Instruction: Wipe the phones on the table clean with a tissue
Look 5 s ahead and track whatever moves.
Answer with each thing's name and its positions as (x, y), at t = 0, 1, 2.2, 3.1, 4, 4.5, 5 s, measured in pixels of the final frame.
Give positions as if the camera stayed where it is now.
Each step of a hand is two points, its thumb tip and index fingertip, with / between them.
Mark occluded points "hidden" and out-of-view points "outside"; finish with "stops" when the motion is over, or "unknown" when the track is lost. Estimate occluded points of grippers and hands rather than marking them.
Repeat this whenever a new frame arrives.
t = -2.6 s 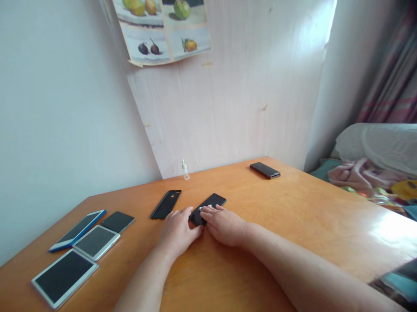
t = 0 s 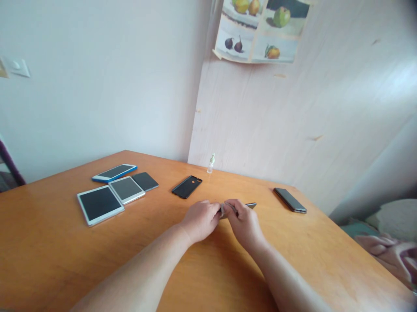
black smartphone: (235, 211) (236, 210) (227, 209) (222, 212) (226, 214) stops
white tissue: (222, 211) (222, 211) (242, 204) hidden hidden hidden hidden
left hand: (220, 213)/(218, 216) (219, 212)/(217, 216) (214, 207)/(215, 200) (220, 227)/(212, 212) (213, 228)/(212, 208) stops
right hand: (231, 205)/(228, 206) (230, 205)/(226, 204) (245, 201)/(242, 205) (232, 215)/(224, 208) (222, 221)/(215, 212) stops

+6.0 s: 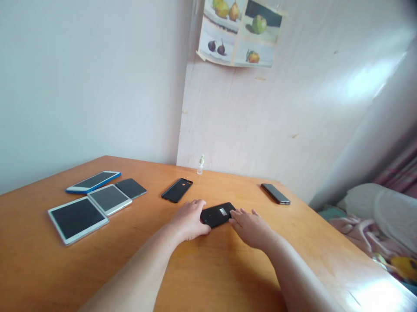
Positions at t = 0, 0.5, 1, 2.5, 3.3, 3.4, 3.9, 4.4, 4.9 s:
black smartphone: (218, 214) (218, 213) (218, 215) (221, 213) (223, 209) (220, 208) (222, 203) (226, 203) (221, 206)
left hand: (209, 230)/(207, 211) (209, 230)/(207, 209) (209, 230)/(208, 206) (211, 227)/(208, 216) (213, 216)/(210, 214) (213, 212)/(210, 214) (213, 207)/(212, 212) stops
right hand: (228, 222)/(226, 217) (228, 219)/(226, 217) (222, 217)/(218, 211) (223, 215)/(220, 213) (239, 205)/(234, 208) (233, 206)/(227, 207) (232, 204)/(224, 198) (226, 206)/(218, 200) (230, 202)/(223, 197)

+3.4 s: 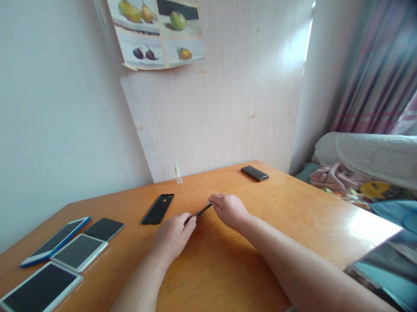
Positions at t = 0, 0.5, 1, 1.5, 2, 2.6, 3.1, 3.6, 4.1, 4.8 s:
black smartphone: (200, 212) (200, 207) (204, 206) (200, 210) (198, 210) (196, 214) (199, 223) (204, 219) (221, 199) (215, 199)
white tissue: hidden hidden hidden hidden (213, 199) (216, 234) (236, 236) (237, 232) (241, 216) (229, 216)
black phone case: (158, 209) (158, 209) (158, 209) (158, 209) (158, 209) (158, 209) (158, 209) (158, 209) (158, 209) (187, 215)
left hand: (195, 219)/(195, 221) (193, 215)/(196, 219) (195, 215)/(198, 218) (193, 213)/(194, 223) (184, 211)/(186, 218) (184, 213)/(187, 214) (181, 216)/(186, 219) (186, 213)/(184, 212) (176, 215)/(174, 210) (180, 231)/(182, 224)
right hand: (214, 204)/(210, 207) (213, 203)/(204, 200) (206, 207)/(198, 205) (210, 201)/(203, 199) (219, 197)/(215, 198) (209, 220)/(203, 206) (218, 237)/(208, 211) (217, 230)/(218, 215) (224, 207)/(236, 206) (218, 197)/(219, 200)

